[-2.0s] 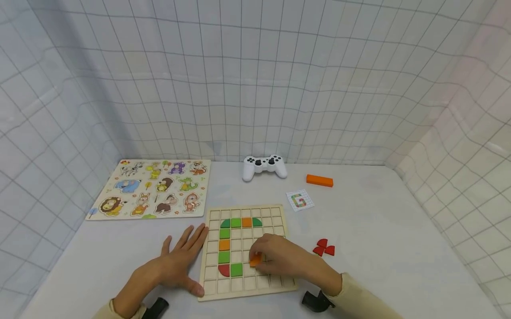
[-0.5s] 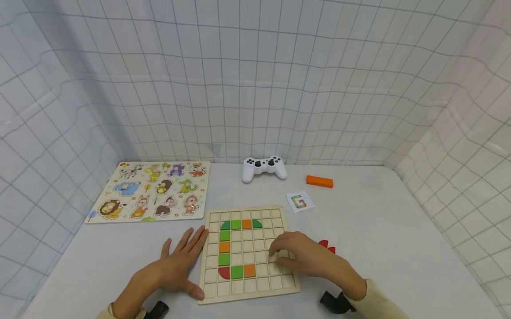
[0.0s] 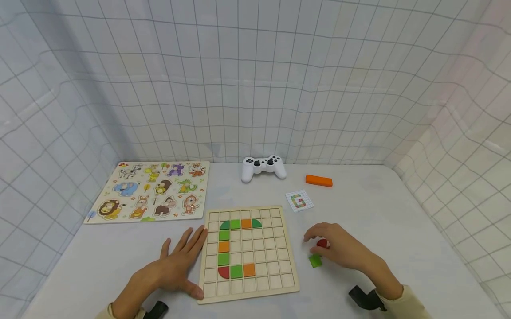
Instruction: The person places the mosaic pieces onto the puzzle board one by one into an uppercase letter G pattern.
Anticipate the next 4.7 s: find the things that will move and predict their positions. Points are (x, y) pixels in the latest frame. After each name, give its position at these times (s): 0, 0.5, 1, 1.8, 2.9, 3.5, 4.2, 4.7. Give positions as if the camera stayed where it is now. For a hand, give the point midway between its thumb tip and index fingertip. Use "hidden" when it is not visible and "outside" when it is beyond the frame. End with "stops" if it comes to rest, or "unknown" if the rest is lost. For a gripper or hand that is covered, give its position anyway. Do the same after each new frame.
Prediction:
red quarter-circle tile: (322, 243) (322, 243) (322, 243) (315, 239) (272, 255) (259, 264) stops
right hand: (299, 247) (314, 245) (313, 246) (304, 238) (260, 251) (249, 263) (253, 270) (252, 265)

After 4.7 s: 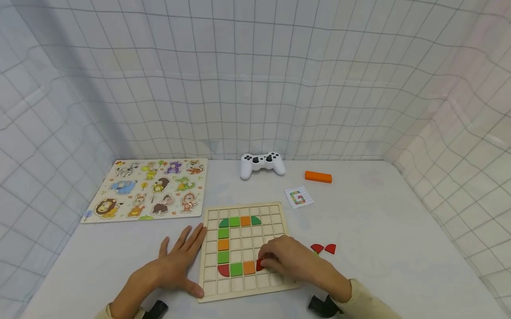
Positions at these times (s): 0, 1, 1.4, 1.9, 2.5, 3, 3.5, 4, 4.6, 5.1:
green square tile: (315, 257) (315, 257) (315, 258) (315, 258) (315, 258) (312, 256) (300, 246) (280, 242) (262, 251) (259, 254)
right hand: (252, 263) (250, 267) (255, 262) (280, 251) (304, 260) (304, 259) (290, 247) (271, 246) (252, 253) (249, 257)

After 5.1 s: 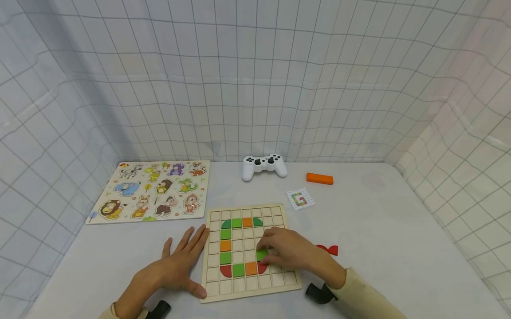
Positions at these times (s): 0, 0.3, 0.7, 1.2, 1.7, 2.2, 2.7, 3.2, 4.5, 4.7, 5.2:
red quarter-circle tile: (322, 247) (322, 247) (322, 247) (322, 247) (322, 247) (322, 247) (322, 247) (317, 246) (262, 241) stops
right hand: (251, 258) (250, 257) (251, 254) (254, 254) (278, 250) (300, 249) (308, 250) (306, 249) (251, 238) (250, 240) (250, 242)

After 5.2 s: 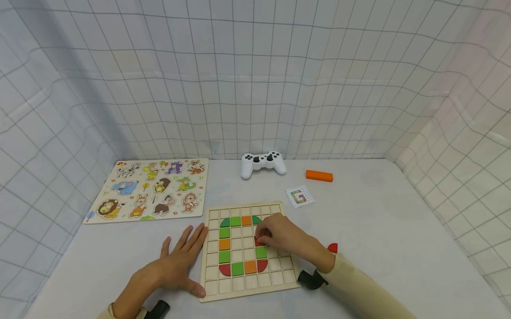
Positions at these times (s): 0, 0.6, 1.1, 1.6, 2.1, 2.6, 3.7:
red quarter-circle tile: (333, 247) (333, 247) (333, 247) (333, 247) (332, 247) (305, 237) (250, 242)
right hand: (249, 241) (258, 241) (302, 246) (321, 250) (322, 252) (295, 242) (238, 245)

